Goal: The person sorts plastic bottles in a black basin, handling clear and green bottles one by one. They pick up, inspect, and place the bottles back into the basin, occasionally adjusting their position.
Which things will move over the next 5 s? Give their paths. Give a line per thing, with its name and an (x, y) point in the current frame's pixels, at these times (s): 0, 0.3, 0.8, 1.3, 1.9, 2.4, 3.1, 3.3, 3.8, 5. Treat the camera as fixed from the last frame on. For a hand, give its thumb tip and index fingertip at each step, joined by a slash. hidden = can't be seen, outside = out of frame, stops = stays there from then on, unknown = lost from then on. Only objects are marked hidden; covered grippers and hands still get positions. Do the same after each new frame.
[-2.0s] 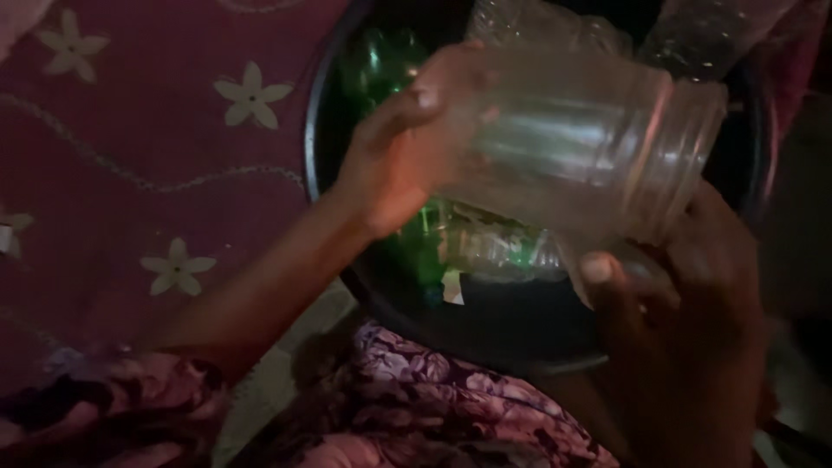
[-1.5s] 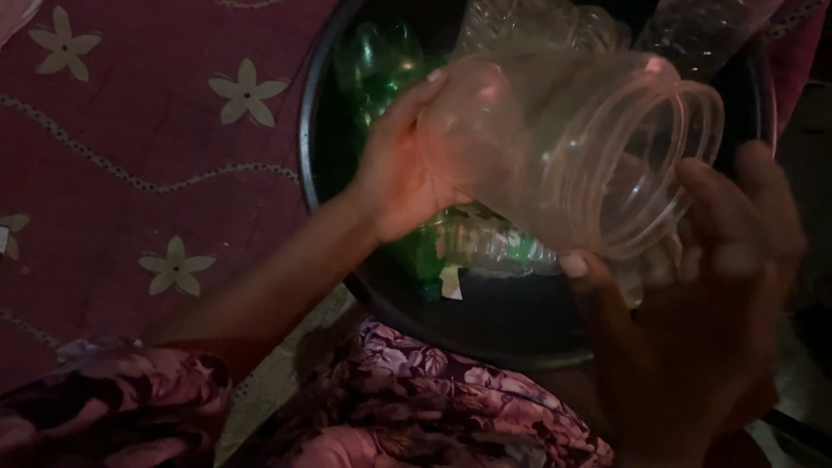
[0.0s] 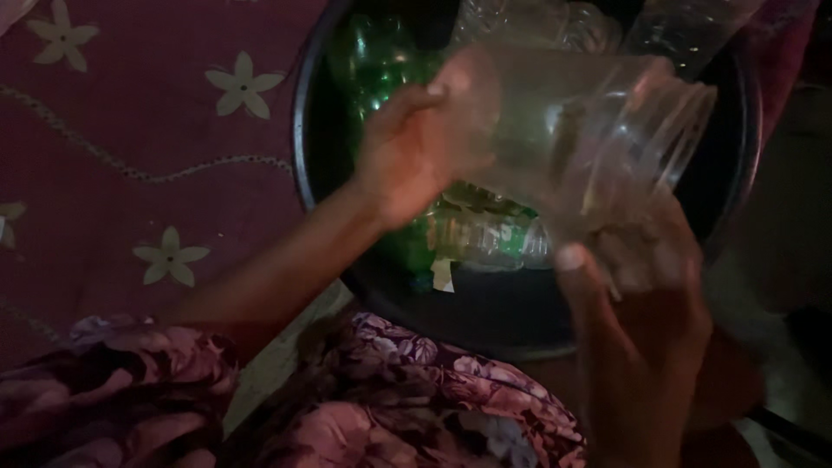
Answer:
smooth clear plastic jar: (566, 134) (571, 162) (580, 166) (567, 158) (587, 145) (591, 169) (556, 167) (560, 171) (572, 156) (565, 165)
left hand: (427, 90)/(472, 69) (443, 80)/(505, 99) (443, 106)/(496, 93) (448, 102)/(527, 128) (448, 80)/(522, 92) (456, 100)/(533, 123) (402, 50)/(501, 73) (427, 70)/(502, 83) (449, 90)/(502, 70) (434, 87)/(499, 101)
right hand: (579, 255)/(641, 189) (590, 260)/(624, 228) (584, 244)/(627, 228) (563, 265)/(678, 184) (577, 254)/(722, 182) (548, 253)/(716, 186) (517, 279)/(678, 173) (517, 278)/(706, 168) (579, 240)/(718, 164) (550, 250)/(696, 168)

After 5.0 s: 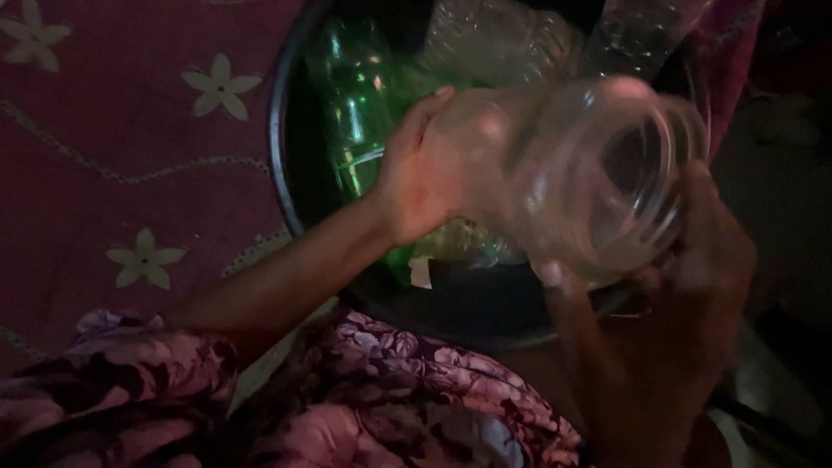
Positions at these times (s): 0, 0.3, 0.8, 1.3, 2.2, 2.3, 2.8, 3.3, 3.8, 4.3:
smooth clear plastic jar: (568, 175) (570, 130) (537, 94) (542, 143) (502, 226) stops
ribbed translucent plastic jar: (608, 272) (608, 272) (578, 229) (689, 227) (600, 212) (601, 213) (564, 191) (571, 202) (590, 195) (682, 189)
pink jar lid: hidden hidden hidden (660, 139) (534, 116) (533, 106) (491, 118) (504, 91) (475, 126) (473, 261)
green plastic soda bottle: (364, 140) (364, 140) (364, 140) (364, 140) (364, 140) (364, 140) (364, 140) (364, 140) (364, 140) (386, 145)
left hand: (437, 94)/(500, 110) (445, 107)/(518, 131) (414, 53)/(456, 58) (452, 97)/(452, 79) (490, 118)/(518, 55) (515, 140)/(547, 58) (487, 75)/(519, 58) (495, 85)/(522, 60) (493, 76)/(502, 77) (474, 115)/(464, 60)
right hand: (552, 259)/(699, 184) (540, 255)/(722, 175) (552, 283)/(650, 200) (617, 252)/(671, 205) (621, 255)/(699, 217) (624, 257)/(710, 216) (592, 266)/(725, 187) (583, 271)/(679, 178) (560, 291)/(680, 245) (628, 271)/(744, 245)

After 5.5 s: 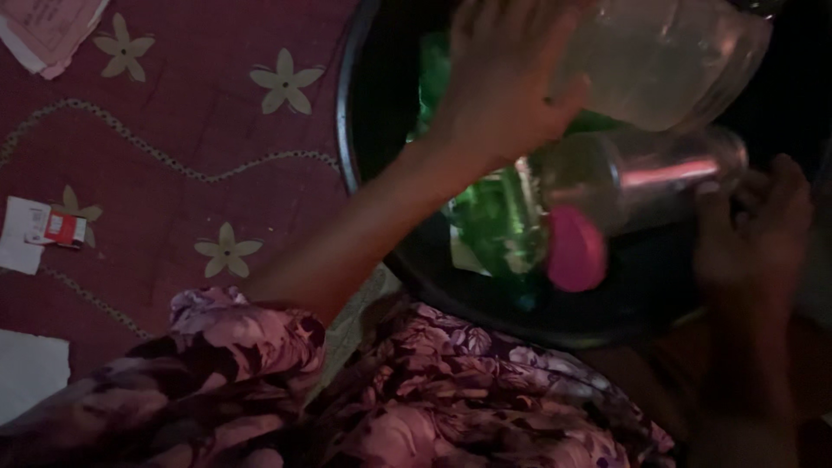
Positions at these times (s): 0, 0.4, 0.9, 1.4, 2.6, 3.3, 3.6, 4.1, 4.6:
smooth clear plastic jar: (643, 178) (634, 194) (783, 225) (732, 143) (659, 124) (663, 189) (663, 189) (663, 189) (724, 264)
ribbed translucent plastic jar: (657, 58) (675, 56) (675, 128) hidden (746, 253) (719, 142) (672, 61) (637, 57) (654, 145)
left hand: (569, 79)/outside (557, 84)/(622, 21) (612, 173)/(617, 161) (635, 94)/(626, 29) (624, 104)/(591, 58) (656, 92)/(628, 40) (597, 27)/outside (604, 87)/outside (621, 164)/(586, 65)
right hand: (712, 199)/(765, 176) (722, 229)/(703, 223) outside/(823, 224) outside/(787, 177) (794, 250)/(812, 218) outside (770, 220)/(807, 193) (719, 202)/(761, 190) (743, 209)/(736, 201)

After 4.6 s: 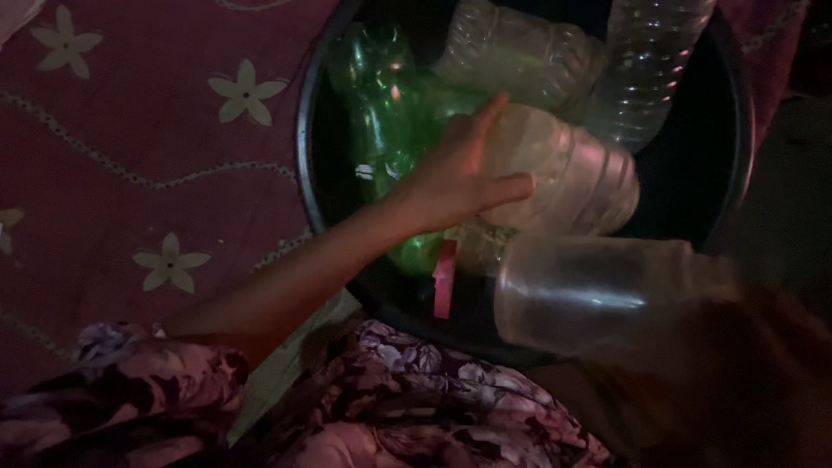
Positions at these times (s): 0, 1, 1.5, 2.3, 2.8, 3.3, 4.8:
smooth clear plastic jar: (618, 296) (571, 223) (536, 277) (594, 141) (558, 225) (567, 210) (567, 210)
ribbed translucent plastic jar: (559, 175) (598, 195) (611, 202) (579, 256) (708, 207) (681, 159) (703, 134)
green plastic soda bottle: (393, 149) (393, 149) (393, 149) (393, 149) (393, 149) (392, 149) (424, 179)
left hand: (526, 192)/(501, 92) (496, 113)/(500, 78) (527, 214)/(541, 160) (496, 157)/(488, 35) (518, 255)/(549, 141) (441, 101)/(415, 16) (534, 129)/(563, 30)
right hand: (637, 244)/(637, 235) (666, 258)/(706, 229) (664, 222)/(660, 212) (669, 240)/(676, 216) (699, 276)/(708, 241) (631, 294)/(682, 249) (728, 246)/(737, 212)

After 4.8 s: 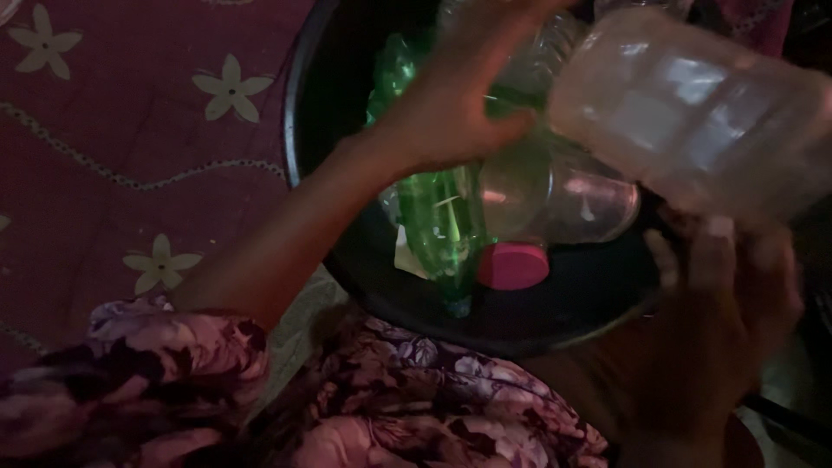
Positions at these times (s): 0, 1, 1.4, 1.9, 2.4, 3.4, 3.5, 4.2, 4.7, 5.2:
smooth clear plastic jar: (559, 198) (566, 196) (676, 246) (680, 158) (612, 96) (592, 93) stops
ribbed translucent plastic jar: (689, 114) (546, 68) (576, 109) (597, 188) (590, 195) (628, 228) (650, 216) (630, 165) (635, 160) (649, 151)
left hand: (522, 116)/(546, 15) (485, 131)/(490, 5) (518, 167)/(532, 50) (560, 221)/(562, 74) (515, 78)/(509, 15) (559, 167)/(536, 68) (574, 213)/(566, 91) (489, 119)/(526, 112) (511, 115)/(545, 105) (485, 94)/(527, 48)
right hand: (716, 220)/(724, 187) (641, 221)/(654, 213) (672, 235)/(670, 226) (690, 232)/(697, 221) (701, 220)/(710, 227) (675, 275)/(706, 241) (668, 278)/(702, 239) (617, 273)/(634, 213) (647, 280)/(655, 236) (657, 275)/(659, 248)

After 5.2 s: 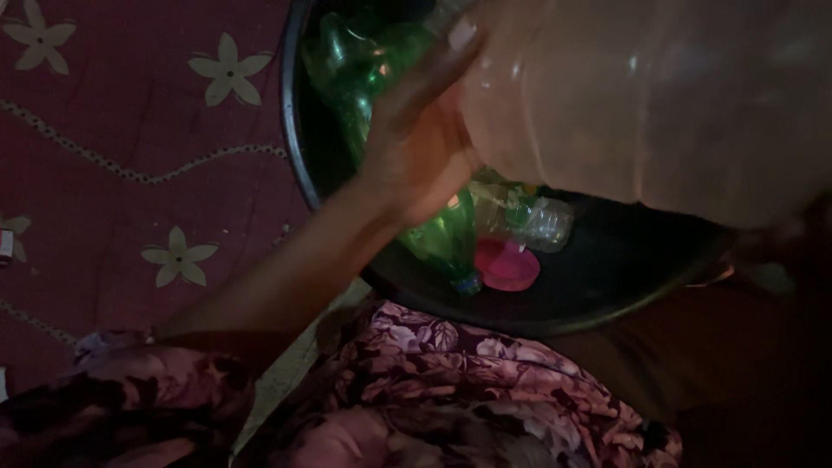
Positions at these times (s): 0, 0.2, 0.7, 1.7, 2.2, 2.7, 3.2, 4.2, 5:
ribbed translucent plastic jar: (657, 104) (668, 107) (658, 119) (650, 128) (611, 205) (645, 179) (650, 159) (670, 146) (655, 195)
left hand: (455, 59)/(507, 1) (498, 104)/outside (508, 81)/(524, 28) (506, 69)/(516, 50) (519, 127)/(540, 112) (507, 117)/(548, 150) (537, 136)/(561, 143) (544, 73)/(563, 73) (542, 39)/outside
right hand: (674, 243)/(676, 212) (678, 242)/(676, 211) (693, 237)/(680, 211) (753, 221)/(698, 216) (757, 220)/(727, 208) (757, 223)/(730, 211) (743, 244)/(719, 229) (693, 248)/(683, 240) (749, 215)/(784, 211)

